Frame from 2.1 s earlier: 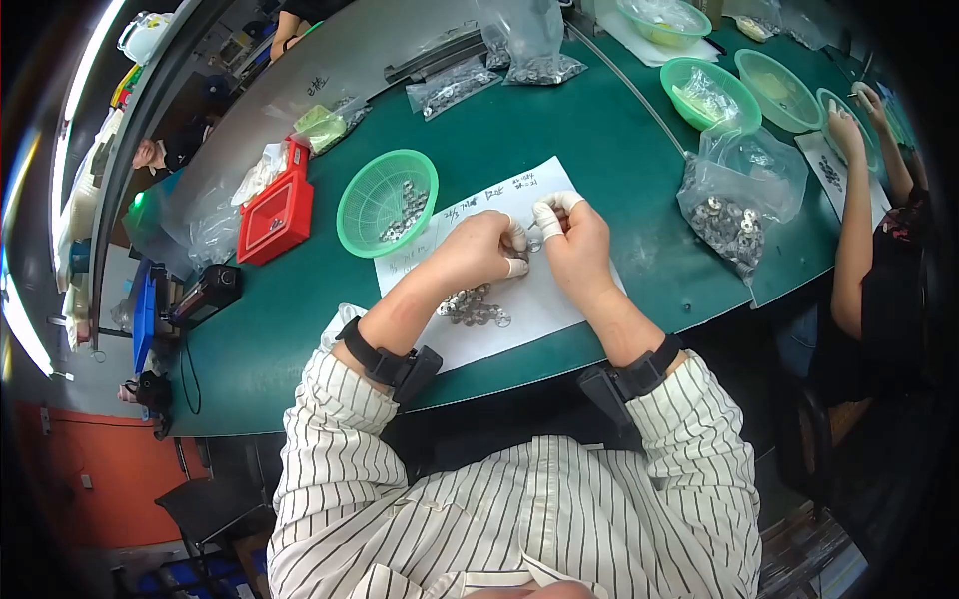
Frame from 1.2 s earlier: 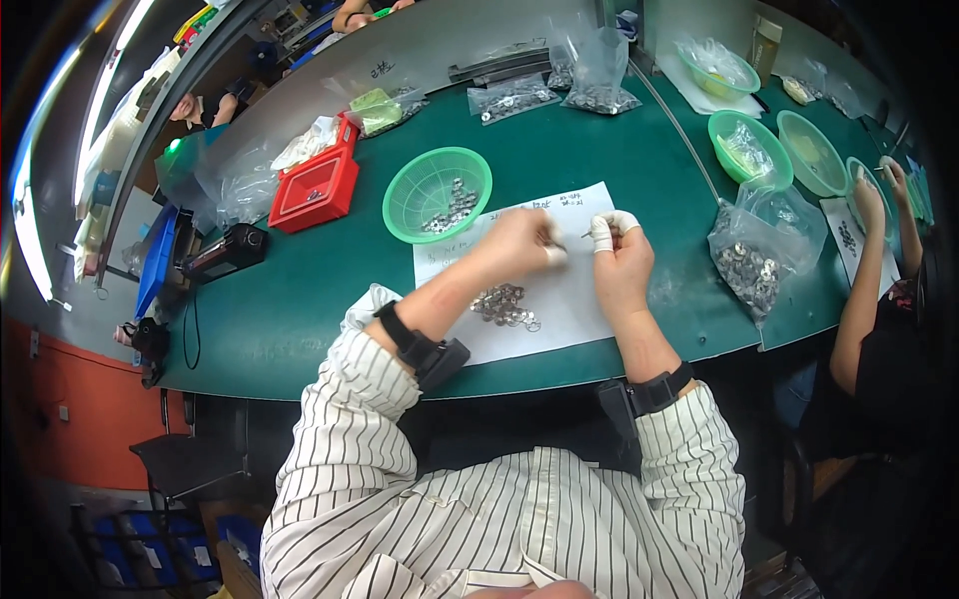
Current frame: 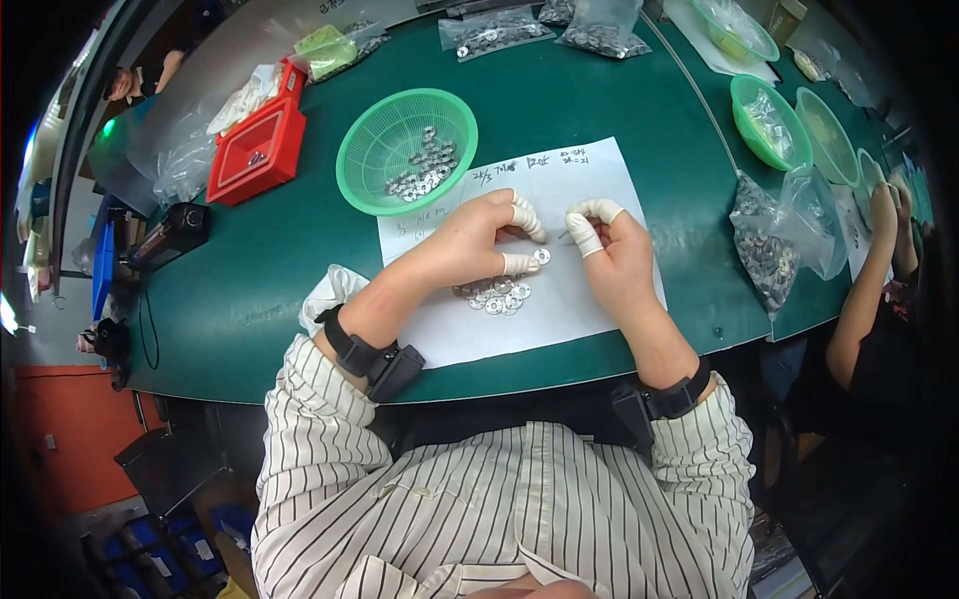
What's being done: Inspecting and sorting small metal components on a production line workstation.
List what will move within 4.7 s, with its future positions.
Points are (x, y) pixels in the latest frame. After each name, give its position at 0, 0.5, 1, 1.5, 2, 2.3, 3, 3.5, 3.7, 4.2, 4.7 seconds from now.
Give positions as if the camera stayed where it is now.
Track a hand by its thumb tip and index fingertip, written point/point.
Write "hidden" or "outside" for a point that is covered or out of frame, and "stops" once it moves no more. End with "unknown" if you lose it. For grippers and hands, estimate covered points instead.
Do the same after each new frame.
small silver metal disc: (541, 256) (549, 260) (553, 258) (558, 256) (562, 258) (557, 255) (565, 257) (576, 255) (624, 225) (627, 228) (577, 237)
thin metal pin: (563, 235) (557, 257) (550, 249) (572, 250) (572, 249) (572, 249) (571, 249) (581, 245) (580, 242) (580, 236) (579, 231)
left hand: (539, 266)/(540, 242) (539, 262)/(538, 244) (536, 249)/(541, 242) (546, 252)/(543, 243) (541, 242)/(542, 232) (540, 234)/(541, 221) (547, 241)/(541, 223) stops
right hand: (570, 217)/(573, 215) (562, 245)/(567, 240) (553, 248)/(560, 245) (580, 235)/(584, 231) (566, 244)/(569, 237) (557, 241)/(562, 239) (572, 241)/(574, 237) (585, 233)/(586, 230) (636, 204)/(624, 208) (642, 203)/(625, 209) (580, 219)/(582, 214)

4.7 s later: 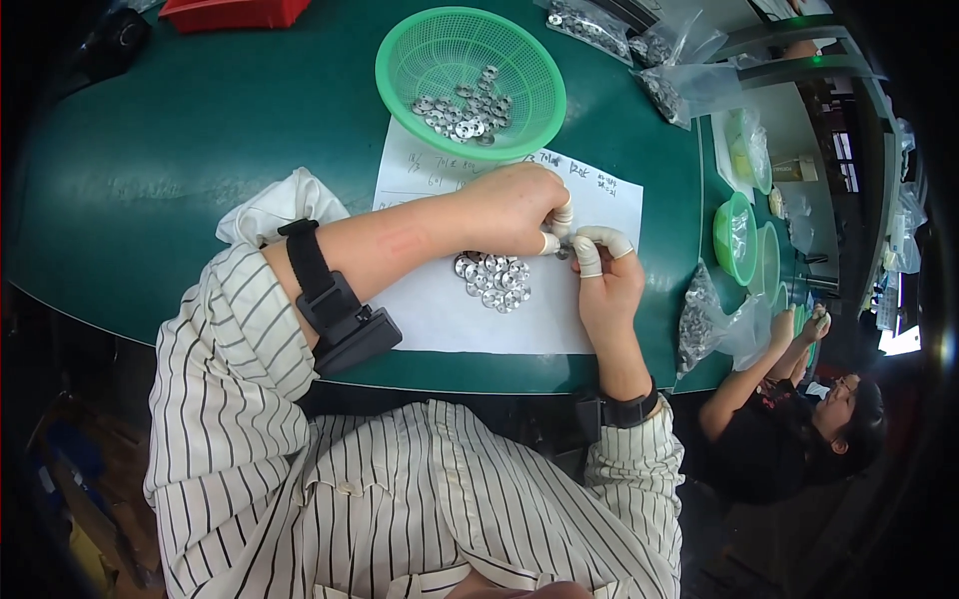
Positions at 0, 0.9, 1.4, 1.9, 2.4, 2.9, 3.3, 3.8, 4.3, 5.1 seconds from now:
right hand: (576, 238)/(578, 234) (563, 229)/(565, 229) (568, 240)/(570, 236) (559, 241)/(563, 238) (555, 239)/(560, 238) (582, 233)/(581, 231) (567, 239)/(569, 235) (559, 241)/(564, 241) (554, 242)/(561, 244) (558, 241)/(566, 236)

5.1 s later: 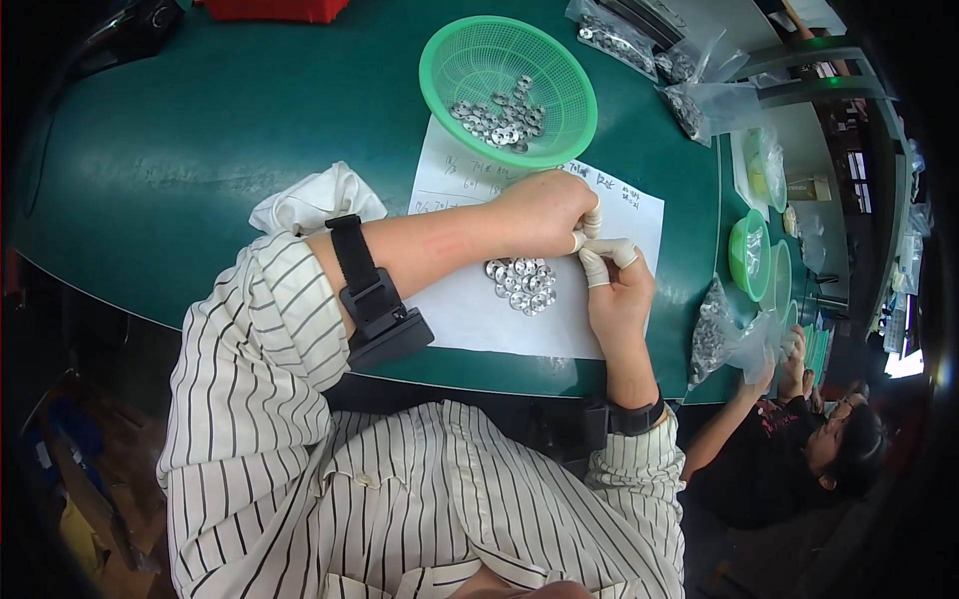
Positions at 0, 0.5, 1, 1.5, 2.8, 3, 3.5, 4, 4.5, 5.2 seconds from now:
small silver metal disc: hidden hidden (605, 240) (607, 241) (582, 270) (579, 273) (582, 280) stops
left hand: (574, 238)/(578, 231) (576, 240)/(579, 229) (573, 257)/(580, 230) (586, 250)/(584, 236) (567, 269)/(576, 256) (571, 272)/(580, 261) (571, 271)/(578, 262) (573, 264)/(577, 253) (574, 273)/(576, 265) (576, 273)/(580, 266)
right hand: (583, 251)/(590, 247) (583, 250)/(588, 248) (621, 233)/(613, 226) (629, 231)/(619, 225) (603, 253)/(599, 249) (602, 263)/(599, 259) (594, 273)/(599, 271) (591, 277)/(598, 277) (593, 277)/(599, 279) (599, 279)/(604, 279)

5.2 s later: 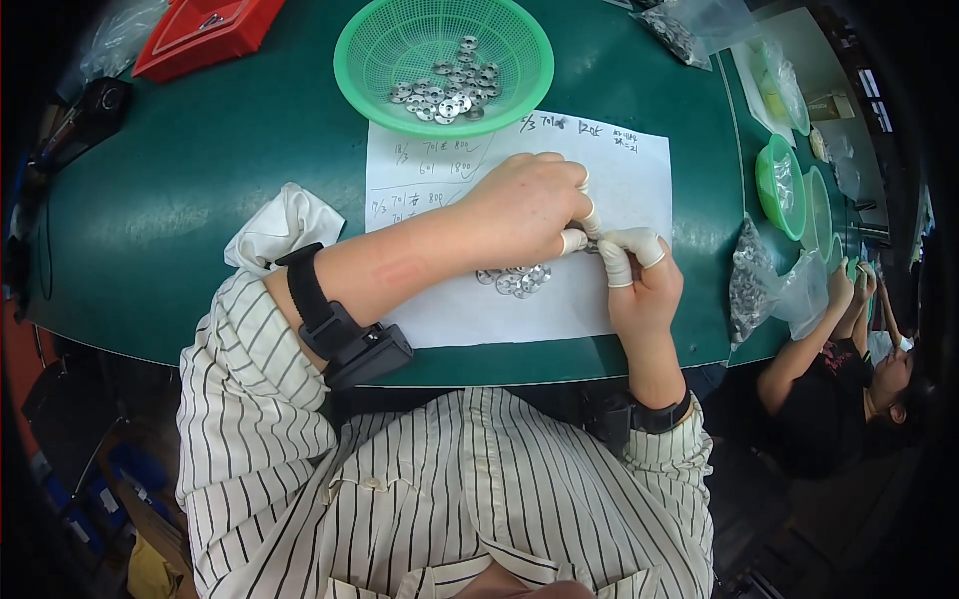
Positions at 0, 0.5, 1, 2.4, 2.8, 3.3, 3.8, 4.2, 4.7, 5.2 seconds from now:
left hand: (575, 239)/(580, 230) (574, 238)/(579, 223) (572, 239)/(574, 228) (570, 250)/(574, 221) (571, 256)/(574, 219) stops
right hand: (604, 242)/(609, 241) (597, 238)/(602, 240) (607, 224)/(610, 223) (602, 226)/(604, 222) (592, 227)/(596, 224) (581, 236)/(588, 233) (587, 230)/(594, 226) (609, 227)/(615, 220) (604, 231)/(608, 227) (595, 235)/(601, 232)

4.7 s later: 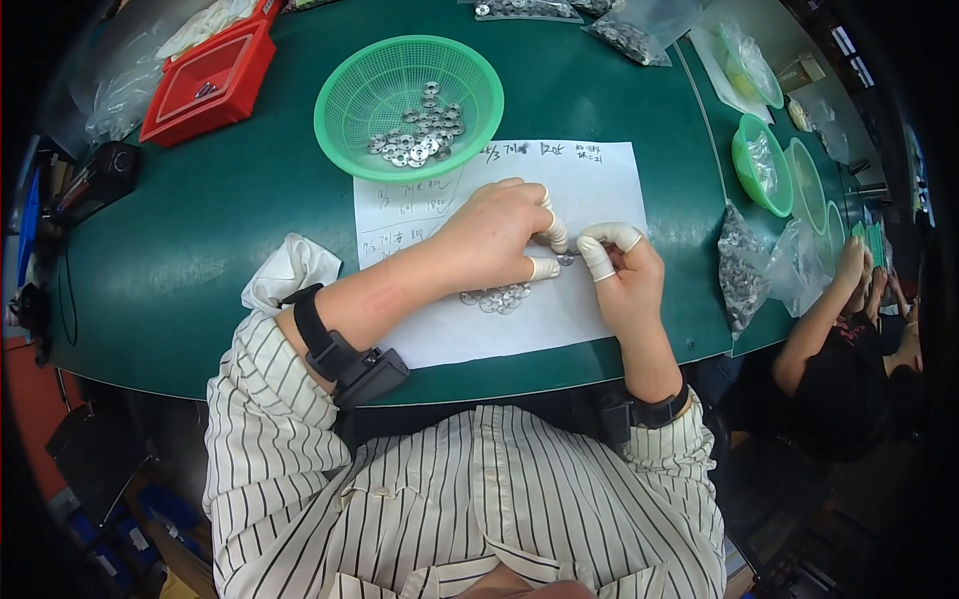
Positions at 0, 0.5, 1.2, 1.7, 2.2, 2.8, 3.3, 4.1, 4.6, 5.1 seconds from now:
small silver metal disc: (565, 259) (565, 258) (566, 252) (655, 218) (664, 213) (569, 251) (569, 258) (551, 258) (550, 267) (552, 267)
right hand: (583, 241)/(587, 237) (573, 246)/(577, 242) (577, 239)/(581, 233) (670, 207)/(656, 201) (678, 211)/(668, 203) (579, 238)/(586, 231) (595, 229)/(593, 225) (567, 241)/(565, 232) (564, 247)/(567, 242) (563, 250)/(568, 247)

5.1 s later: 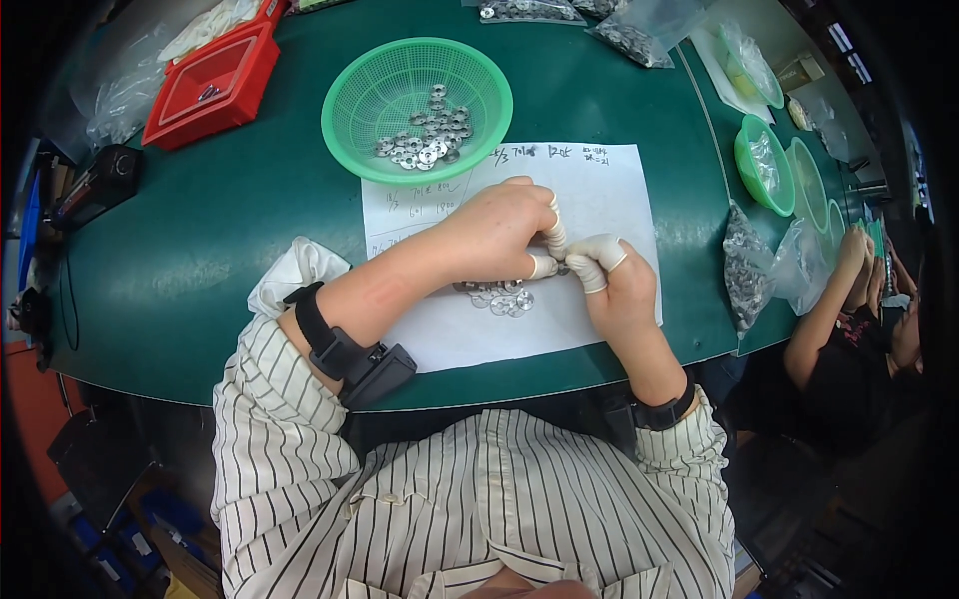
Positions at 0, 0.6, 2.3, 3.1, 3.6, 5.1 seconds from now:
small silver metal disc: (562, 268) (563, 264) (576, 250) (567, 268) hidden (557, 263)
left hand: (545, 264)/(549, 252) (545, 255)/(549, 248) (546, 257)/(554, 249) (542, 247)/(556, 242) (537, 243)/(551, 237) (540, 259)/(550, 247)
right hand: (573, 251)/(577, 248) (569, 252)/(574, 250) (563, 269)/(572, 266) (573, 252)/(577, 248) (555, 256)/(560, 250) (579, 240)/(581, 233)

